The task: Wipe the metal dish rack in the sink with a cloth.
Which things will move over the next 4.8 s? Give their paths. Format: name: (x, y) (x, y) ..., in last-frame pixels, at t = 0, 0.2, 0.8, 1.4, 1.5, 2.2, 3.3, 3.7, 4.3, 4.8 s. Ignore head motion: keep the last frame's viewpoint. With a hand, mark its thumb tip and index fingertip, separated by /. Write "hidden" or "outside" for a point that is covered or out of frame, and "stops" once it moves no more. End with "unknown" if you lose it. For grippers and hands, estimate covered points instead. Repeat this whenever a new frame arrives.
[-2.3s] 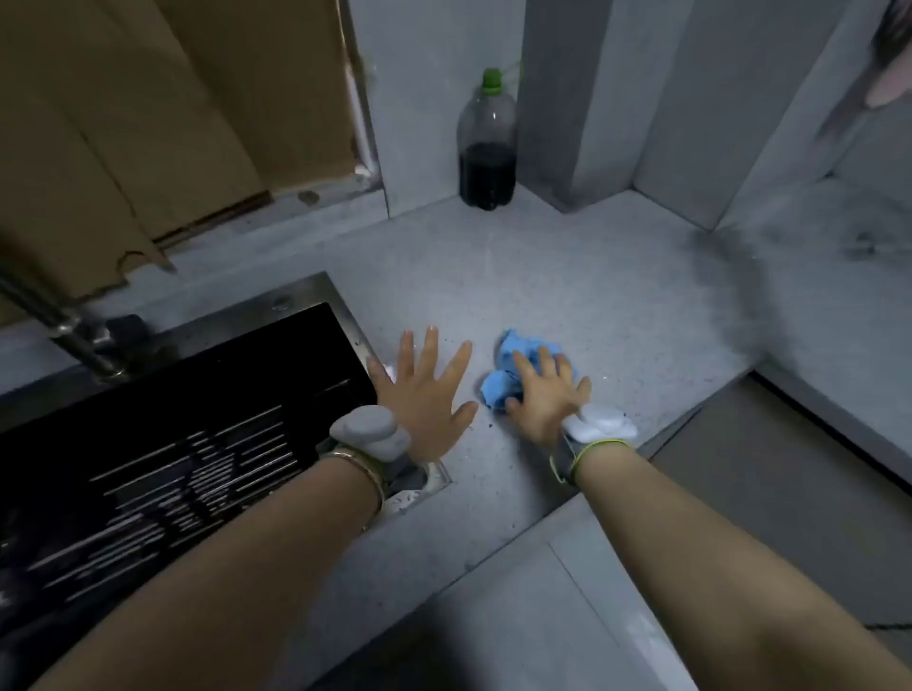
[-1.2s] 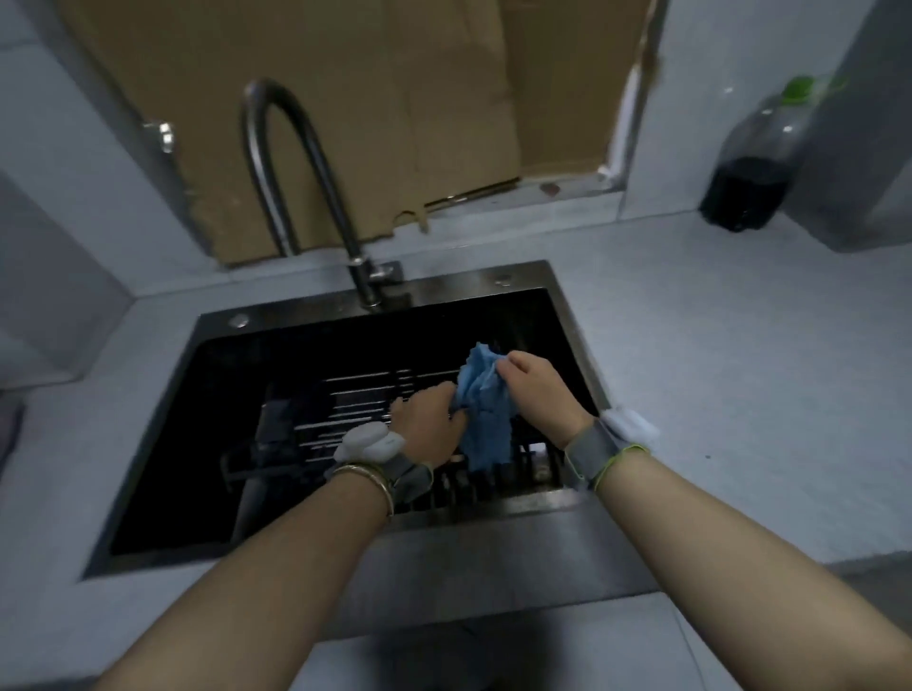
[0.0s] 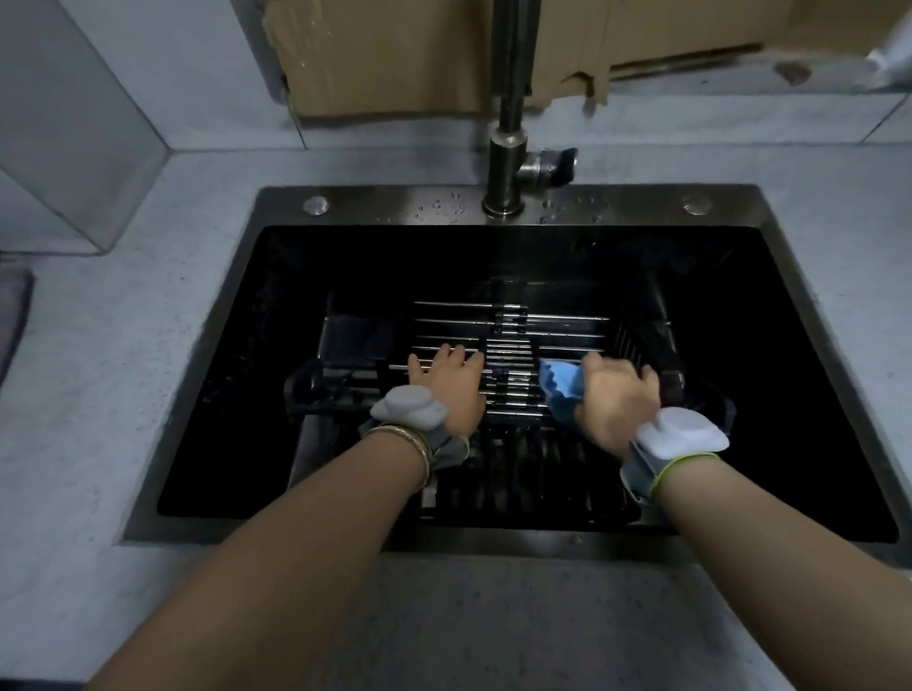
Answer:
blue cloth: (561, 388) (553, 401) (608, 411) (647, 632) (646, 663) (590, 686) (646, 665) (603, 662) (893, 668) (751, 648)
metal dish rack with black ends: (506, 373) (508, 374) (524, 370) (533, 532) (526, 540) (512, 533) (506, 532) (494, 531) (486, 606) (443, 554)
left hand: (479, 389)/(477, 349) (488, 384)/(473, 365) (474, 351)/(461, 341) (480, 578)/(456, 541) (476, 590)/(450, 550) (544, 649)/(512, 593) (532, 642)/(500, 600) (515, 649)/(485, 607) outside outside/(691, 593)
right hand: (571, 395)/(587, 370) (580, 405)/(571, 380) (644, 403)/(624, 357) (703, 651)/(671, 586) (706, 671)/(664, 619) outside/(575, 674) outside/(680, 646) outside/(623, 632) outside (768, 659)/(747, 642)

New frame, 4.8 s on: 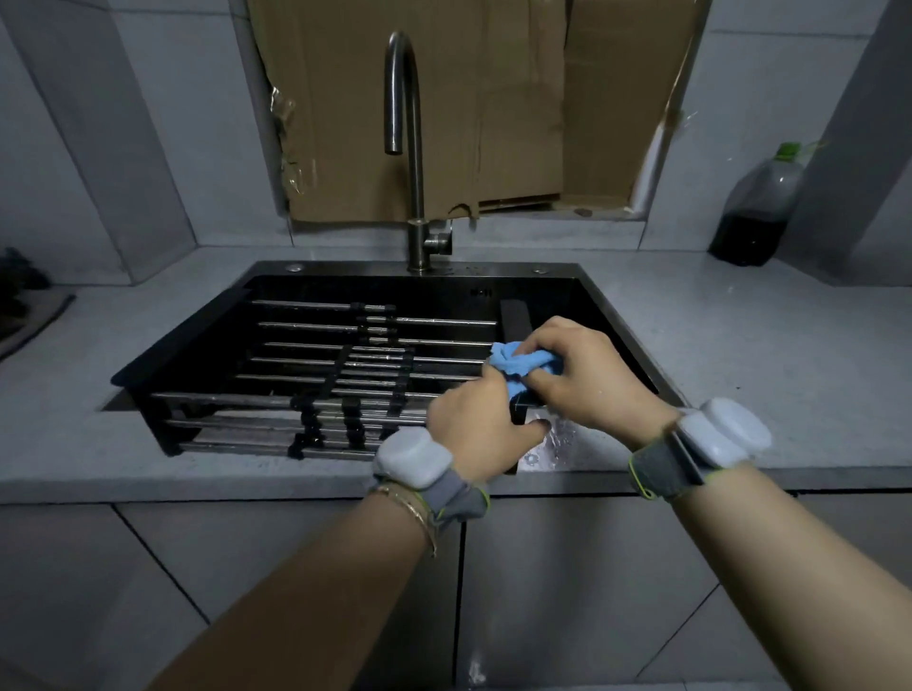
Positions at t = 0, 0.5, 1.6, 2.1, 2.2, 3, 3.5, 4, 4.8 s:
blue cloth: (519, 362) (504, 332) (504, 317) (512, 360) (510, 346) (522, 376) (497, 306) (512, 393) (508, 424)
metal dish rack with black ends: (349, 378) (343, 384) (334, 384) (329, 387) (330, 388) (328, 386) (330, 384) (333, 389) (348, 386)
left hand: (540, 406)/(495, 360) (533, 401)/(502, 368) (538, 398)/(504, 380) (538, 429)/(500, 407) (521, 457)/(486, 428) (520, 457)/(483, 439) (523, 441)/(481, 441) (518, 427)/(492, 404) (425, 416)/(407, 401)
right hand: (528, 366)/(516, 359) (534, 325)/(506, 317) (531, 317)/(502, 311) (507, 369)/(514, 372) (504, 346)/(502, 343) (540, 382)/(509, 371) (518, 310)/(496, 299) (539, 419)/(510, 411) (557, 470)/(531, 431)

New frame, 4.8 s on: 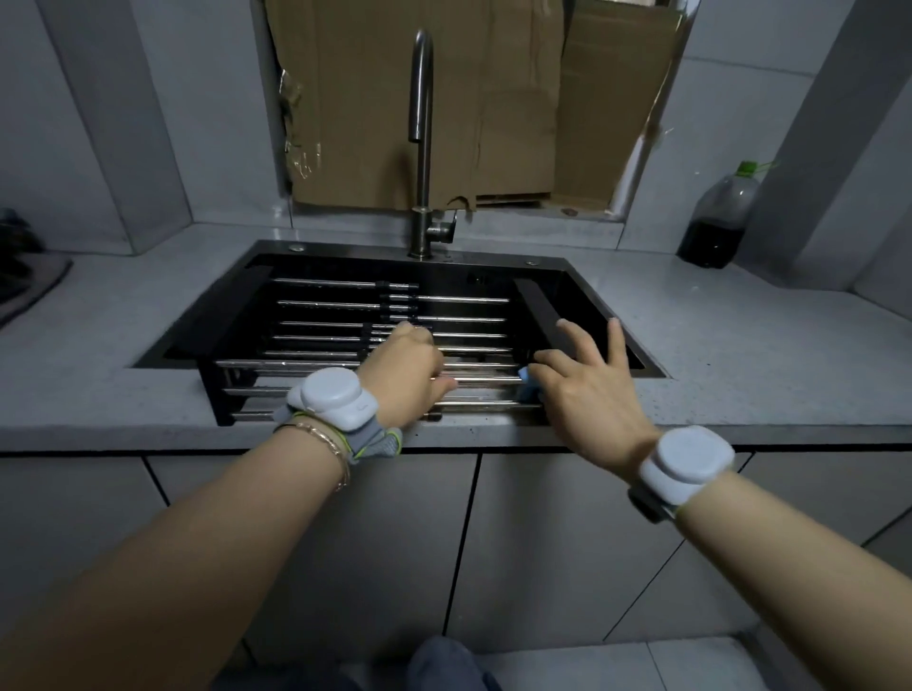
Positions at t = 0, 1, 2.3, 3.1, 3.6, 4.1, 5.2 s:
blue cloth: (527, 383) (531, 434) (420, 443) (453, 444) (521, 442) (606, 352) (477, 360)
metal dish rack with black ends: (388, 346) (391, 348) (394, 348) (393, 349) (396, 350) (399, 355) (403, 360)
left hand: (459, 372)/(437, 363) (430, 375)/(405, 366) (431, 375)/(408, 361) (430, 378)/(407, 367) (431, 379)/(408, 365) (424, 388)/(412, 359) (391, 387)/(374, 369)
right hand: (570, 422)/(548, 390) (537, 370)/(524, 358) (437, 411)/(426, 393) (457, 407)/(449, 396) (533, 415)/(514, 392) (645, 325)/(654, 300) (492, 349)/(483, 340)

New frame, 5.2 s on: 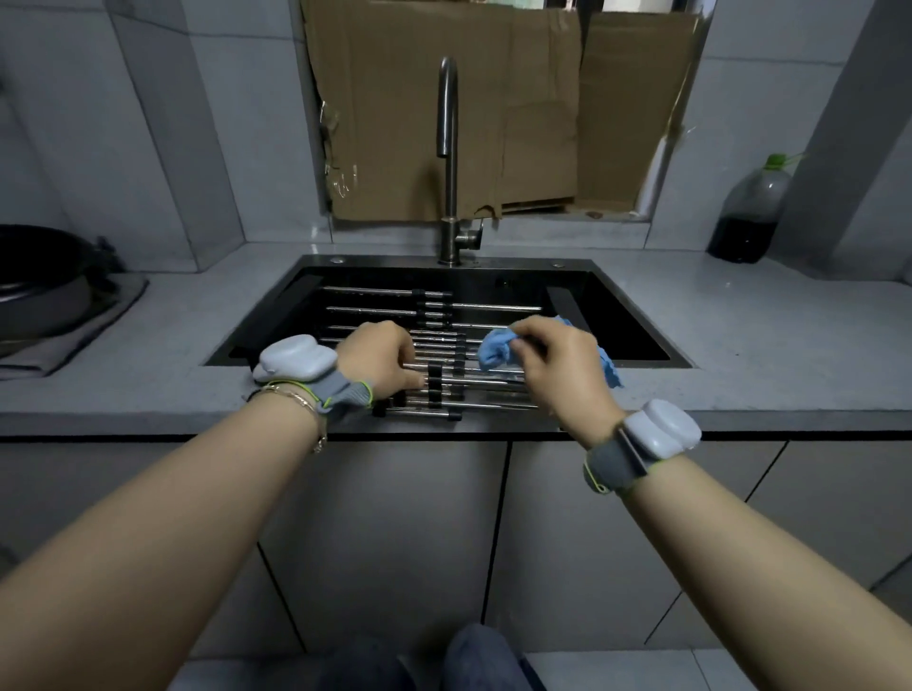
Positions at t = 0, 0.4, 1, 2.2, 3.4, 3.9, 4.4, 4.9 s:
blue cloth: (502, 348) (488, 298) (515, 341) (575, 318) (543, 210) (538, 167) (545, 279) (557, 153)
metal dish rack with black ends: (435, 350) (434, 347) (450, 336) (534, 227) (531, 235) (537, 236) (531, 234) (548, 235)
left hand: (424, 375)/(409, 360) (433, 352)/(412, 353) (458, 315)/(436, 314) (517, 153)/(488, 164) (500, 191)/(487, 184) (510, 199)/(498, 191) (524, 115)/(459, 117) (530, 106)/(511, 100)
right hand: (515, 337)/(506, 329) (509, 276)/(500, 264) (504, 346)/(513, 341) (594, 240)/(586, 229) (547, 162)/(536, 169) (560, 91)/(558, 86) (550, 220)/(551, 211) (565, 41)/(612, 23)

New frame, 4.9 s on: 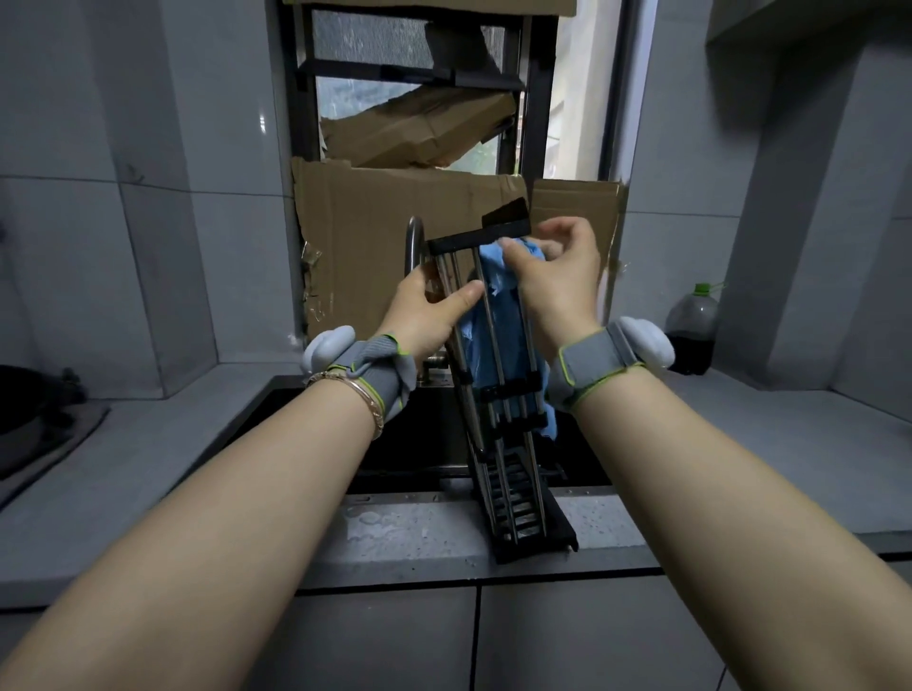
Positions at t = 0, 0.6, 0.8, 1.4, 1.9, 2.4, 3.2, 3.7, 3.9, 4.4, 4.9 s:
blue cloth: (502, 321) (514, 431) (519, 352) (515, 366) (505, 369) (496, 367) (535, 420) (561, 435) (501, 356) (519, 420) (552, 290)
left hand: (477, 281)/(461, 275) (484, 279)/(457, 273) (486, 280)/(455, 271) (491, 297)/(483, 282) (492, 297)/(473, 286) (481, 304)/(461, 284) (492, 300)/(471, 276) (520, 293)/(473, 263) (513, 307)/(491, 277) (503, 271)/(506, 280) (499, 241)/(513, 265)
right hand: (500, 240)/(536, 229) (517, 356)/(537, 353) (522, 270)/(536, 274) (470, 247)/(464, 236) (501, 234)/(501, 241) (502, 299)/(509, 274) (532, 330)/(551, 330) (554, 337)/(575, 343) (525, 256)/(532, 240) (535, 360)/(543, 347) (561, 282)/(577, 246)

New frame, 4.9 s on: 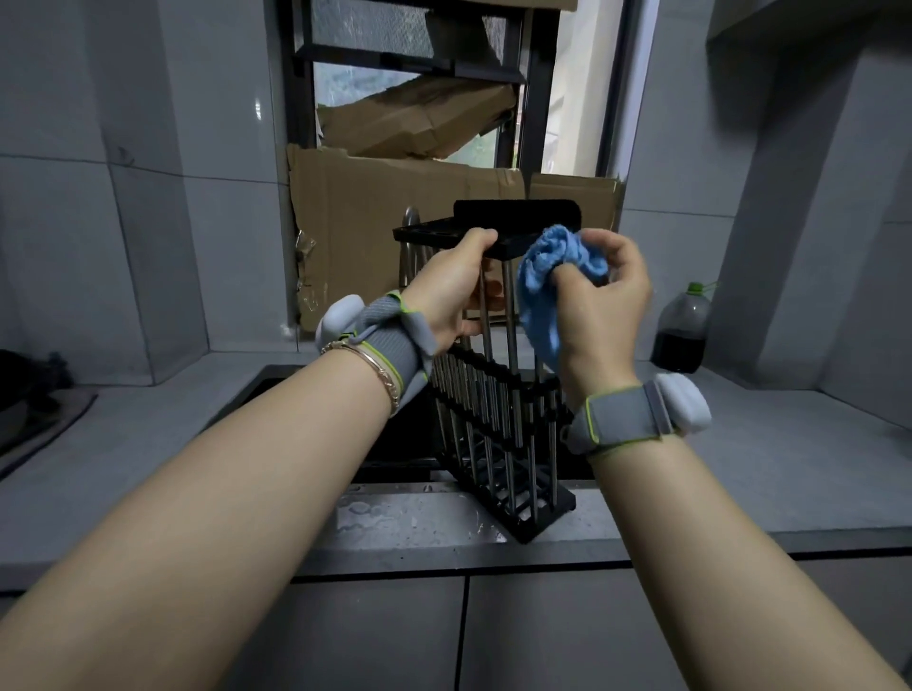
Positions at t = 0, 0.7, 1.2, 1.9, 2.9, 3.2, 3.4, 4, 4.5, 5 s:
blue cloth: (547, 282) (529, 371) (532, 325) (543, 413) (529, 442) (513, 375) (520, 428) (571, 369) (570, 363) (585, 342)
left hand: (495, 232)/(509, 257) (493, 234)/(508, 264) (497, 231)/(517, 266) (497, 237)/(504, 268) (482, 236)/(486, 269) (519, 230)/(530, 272) (512, 227)/(516, 264) (519, 223)/(512, 292) (508, 275)/(470, 257) (475, 256)/(489, 293)
right hand: (556, 274)/(573, 238) (526, 322)/(512, 321) (533, 258)/(553, 253) (544, 374)/(553, 381) (534, 401)/(543, 404) (522, 295)/(528, 278) (527, 377)/(526, 370) (587, 276)/(577, 279) (609, 294)/(602, 294) (630, 279)/(624, 279)

